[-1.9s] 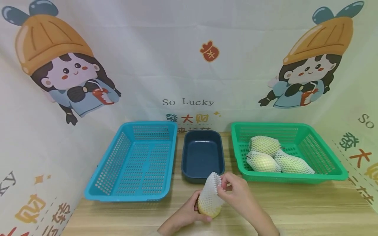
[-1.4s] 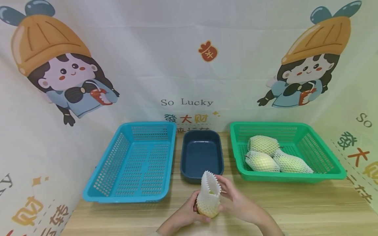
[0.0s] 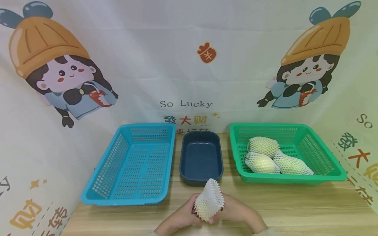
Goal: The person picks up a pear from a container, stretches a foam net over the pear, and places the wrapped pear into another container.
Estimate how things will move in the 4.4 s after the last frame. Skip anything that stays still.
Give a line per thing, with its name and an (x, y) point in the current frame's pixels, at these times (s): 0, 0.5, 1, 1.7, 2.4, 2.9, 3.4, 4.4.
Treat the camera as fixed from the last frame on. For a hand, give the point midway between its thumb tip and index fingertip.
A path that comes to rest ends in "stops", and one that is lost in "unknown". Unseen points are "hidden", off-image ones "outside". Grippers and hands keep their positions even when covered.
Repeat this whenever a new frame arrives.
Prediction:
white foam net: (209, 201) (211, 202) (212, 203) (211, 202) (208, 207) (209, 207) (209, 208) (206, 210)
right hand: (202, 203) (205, 204) (206, 205) (214, 195) (213, 198) (213, 198) (211, 195) (213, 194)

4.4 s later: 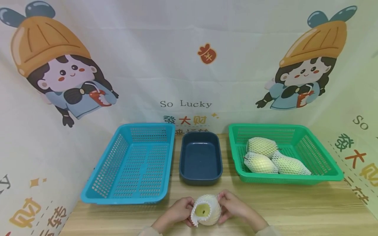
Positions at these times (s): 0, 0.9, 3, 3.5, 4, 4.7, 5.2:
yellow pear: (207, 210) (217, 204) hidden (208, 206) (209, 203) stops
white foam net: (206, 210) (210, 202) hidden (201, 206) (203, 204) (205, 202) (207, 202)
left hand: (192, 204) (188, 195) unknown
right hand: (212, 194) (221, 186) (216, 187) (211, 198) (214, 196) stops

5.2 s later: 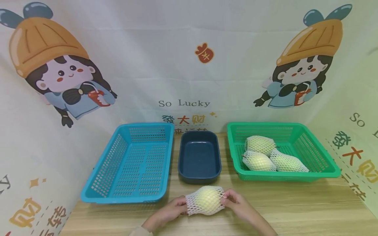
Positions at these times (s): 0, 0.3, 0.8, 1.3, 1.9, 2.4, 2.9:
left hand: (188, 199) (188, 199) (189, 198) (190, 199) (190, 199) (189, 197) (185, 189)
right hand: (215, 194) (217, 195) (219, 194) (217, 195) (210, 185) (200, 199) (202, 194)

